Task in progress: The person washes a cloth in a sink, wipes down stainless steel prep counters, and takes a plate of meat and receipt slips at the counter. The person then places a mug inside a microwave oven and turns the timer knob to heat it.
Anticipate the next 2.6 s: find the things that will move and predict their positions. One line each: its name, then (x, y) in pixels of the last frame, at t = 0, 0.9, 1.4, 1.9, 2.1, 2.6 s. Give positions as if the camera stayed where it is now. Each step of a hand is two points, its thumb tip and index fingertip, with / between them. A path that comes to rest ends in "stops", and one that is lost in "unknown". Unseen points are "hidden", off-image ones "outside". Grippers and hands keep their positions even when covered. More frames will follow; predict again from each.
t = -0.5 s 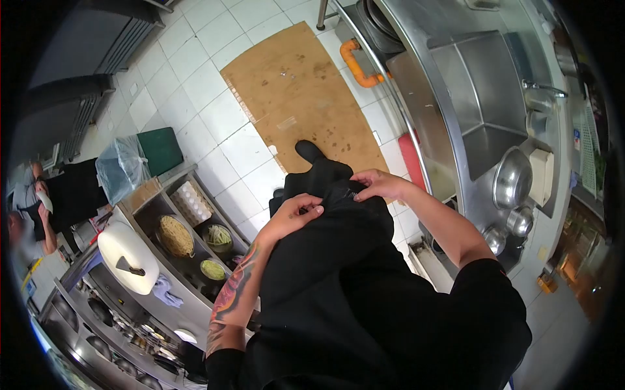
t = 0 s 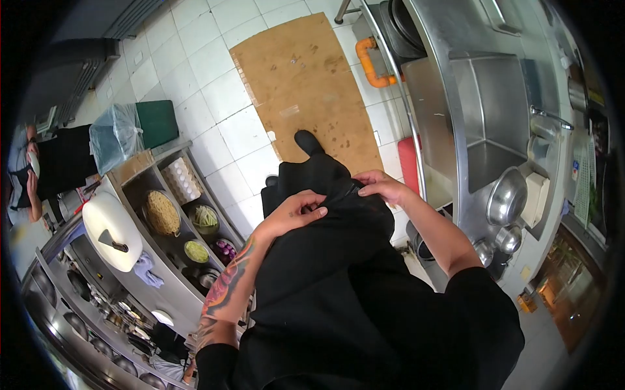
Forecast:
left hand: (325, 209)/(326, 199) (322, 224)/(333, 213) (307, 212)/(311, 199) (339, 210)/(334, 200) (339, 213)/(336, 199) (347, 214)/(345, 201)
right hand: (361, 191)/(349, 180) (357, 196)/(346, 187) (346, 211)/(347, 190) (340, 219)/(344, 194) (352, 211)/(344, 197) (354, 210)/(352, 199)

